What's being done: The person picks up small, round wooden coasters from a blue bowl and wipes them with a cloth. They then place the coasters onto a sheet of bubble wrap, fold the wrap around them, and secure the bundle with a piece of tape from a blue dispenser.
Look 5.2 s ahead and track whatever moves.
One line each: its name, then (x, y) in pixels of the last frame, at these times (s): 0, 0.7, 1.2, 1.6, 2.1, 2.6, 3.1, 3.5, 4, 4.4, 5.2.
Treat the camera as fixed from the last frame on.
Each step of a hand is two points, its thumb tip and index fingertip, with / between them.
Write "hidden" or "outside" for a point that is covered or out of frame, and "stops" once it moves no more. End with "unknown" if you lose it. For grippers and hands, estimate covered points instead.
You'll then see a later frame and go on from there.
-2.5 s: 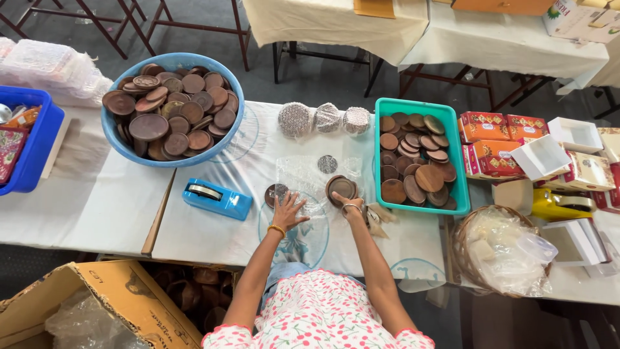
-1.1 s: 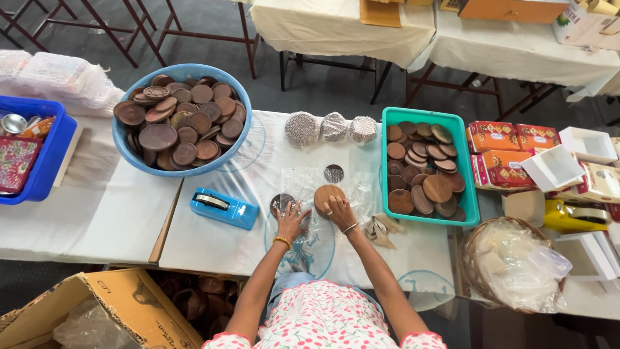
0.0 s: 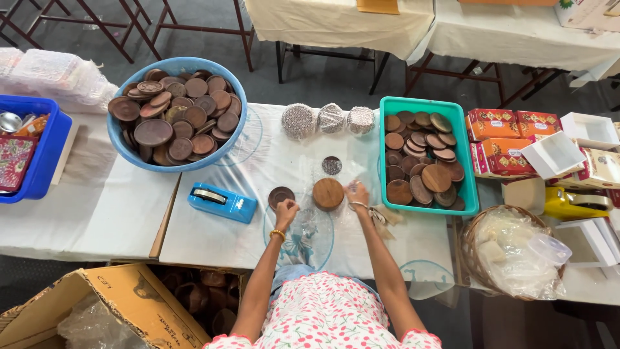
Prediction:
left hand: (299, 201)/(297, 199) (316, 196)/(308, 192) (321, 191)/(321, 184) (324, 199)/(324, 182) (331, 197)/(322, 183) (317, 188)/(315, 185) (310, 187)/(309, 185) (311, 189)/(309, 185) (317, 197)/(308, 182) (320, 194)/(316, 184) (323, 194)/(320, 189)
right hand: (342, 186)/(350, 185) (323, 203)/(333, 187) (321, 213)/(322, 194) (326, 222)/(349, 200) (331, 217)/(337, 203) (340, 200)/(338, 202) (316, 217)/(326, 189) (325, 201)/(320, 189) (318, 192)/(326, 180) (331, 192)/(332, 178) (322, 194)/(324, 182)

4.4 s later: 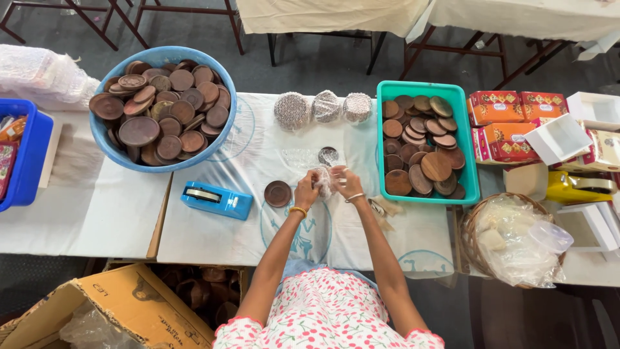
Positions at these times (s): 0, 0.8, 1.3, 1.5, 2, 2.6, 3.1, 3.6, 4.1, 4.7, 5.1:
right hand: (332, 182)/(333, 168) (323, 185)/(325, 171) (325, 197)/(323, 181) (326, 190)/(322, 177) (326, 186)/(323, 180) (322, 189)/(326, 175) (322, 193)/(326, 176) (318, 189)/(322, 172) (317, 184)/(321, 169) stops

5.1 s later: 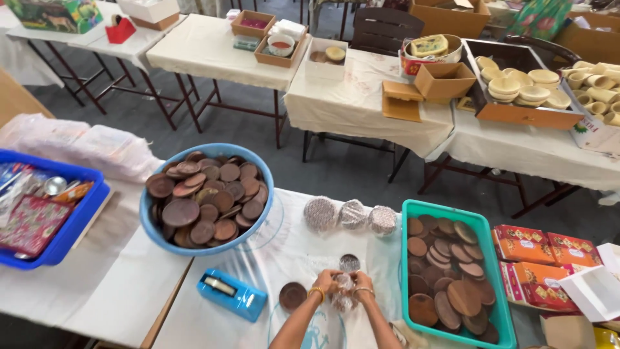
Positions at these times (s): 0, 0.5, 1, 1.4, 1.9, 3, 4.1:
piece of clear tape: hidden hidden hidden hidden hidden (259, 292) (299, 253)
left hand: (344, 289)/(344, 272) (347, 288)/(345, 272) (333, 299)/(340, 291) (330, 305)/(345, 285) (344, 319)/(346, 285) (333, 321)/(331, 287) (340, 295)/(340, 283)
right hand: (343, 291)/(351, 274) (344, 290)/(351, 273) (342, 285)/(350, 268) (346, 282)/(350, 266) (252, 289)/(256, 284) (257, 293)/(261, 289) (300, 254)/(300, 259)

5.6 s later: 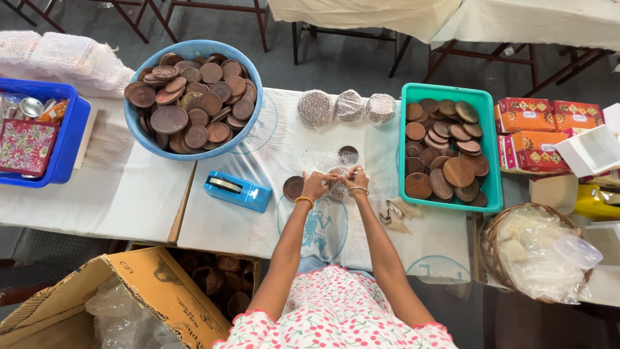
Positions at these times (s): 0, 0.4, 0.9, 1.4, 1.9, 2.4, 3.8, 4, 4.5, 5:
stack of round wooden coasters: (337, 185) (338, 187) (335, 187) (333, 187) (335, 189) (338, 189) (336, 194) (335, 193) (337, 196) (340, 200)
clear bubble wrap sheet: (335, 178) (337, 180) (334, 179) (332, 181) (334, 183) (337, 183) (327, 186) (326, 187) (334, 196) (336, 197)
left hand: (330, 184)/(337, 178) (331, 183)/(336, 180) (339, 177)/(324, 175) (330, 177)/(318, 171) (329, 175)/(320, 173) (328, 183)/(320, 173) (333, 188)/(327, 187) (336, 193)/(328, 185) (338, 200)/(331, 191) (340, 206)/(334, 192)
right hand: (337, 174)/(350, 172) (336, 178)/(355, 173) (338, 177)/(358, 169) (328, 185)/(355, 172) (335, 190)/(349, 176) (342, 183)/(352, 174) (341, 194)/(350, 178) (341, 194)/(346, 175) (342, 181)/(356, 182) (347, 183)/(355, 198)

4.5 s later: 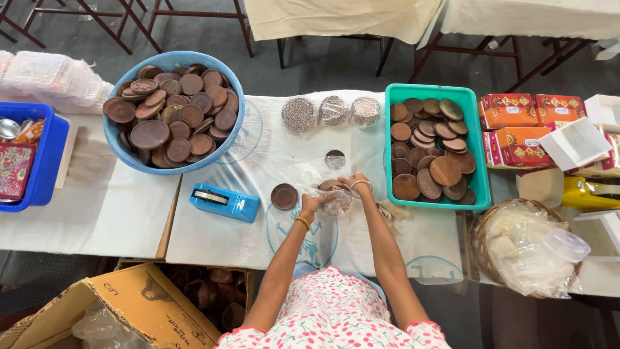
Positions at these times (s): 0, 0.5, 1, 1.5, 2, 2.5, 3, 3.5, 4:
left hand: (334, 198)/(327, 189) (336, 203)/(329, 190) (332, 194)/(325, 188) (330, 194)/(321, 187) (331, 196)/(320, 187) (331, 194)/(323, 188) (332, 196)/(323, 191) (322, 191)/(311, 187) (324, 190)/(320, 187)
right hand: (337, 178)/(351, 179) (342, 180)/(352, 195) (359, 188)/(367, 190) (353, 174)/(345, 172) (334, 185)/(341, 171) (332, 190)/(348, 180) (335, 183)/(337, 181) (332, 184)/(335, 181) (333, 184)/(332, 183)

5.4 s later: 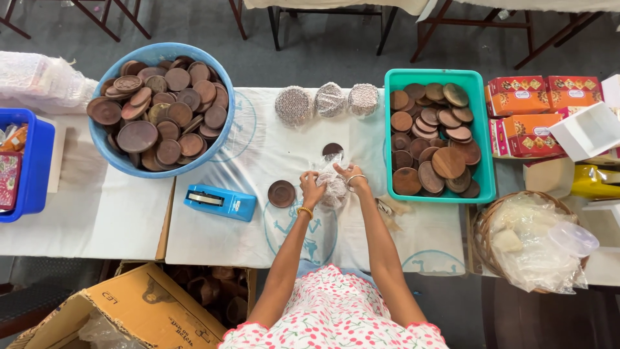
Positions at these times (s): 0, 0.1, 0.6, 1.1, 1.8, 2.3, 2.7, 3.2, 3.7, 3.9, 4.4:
clear bubble wrap sheet: (331, 182) (331, 182) (330, 186) (333, 186) (333, 189) (332, 184) (334, 186) (334, 192) (338, 195) (338, 195) (330, 193)
left hand: (327, 182)/(318, 172) (326, 182)/(306, 170) (327, 186)/(322, 168) (329, 187)/(326, 168) (331, 184)/(329, 172) (325, 180)/(331, 168) (328, 180)/(329, 167) (331, 183)/(326, 174) (326, 195)/(334, 182) (325, 202)/(329, 188) (327, 220)/(327, 193)
right hand: (334, 163)/(347, 164) (329, 167)/(342, 171) (330, 171)/(330, 167) (334, 170)/(335, 169) (336, 178)/(336, 171) (339, 190)/(332, 180) (325, 211)/(335, 185) (337, 208)/(331, 193) (335, 208)/(330, 199) (335, 210)/(331, 202) (338, 213)/(332, 202)

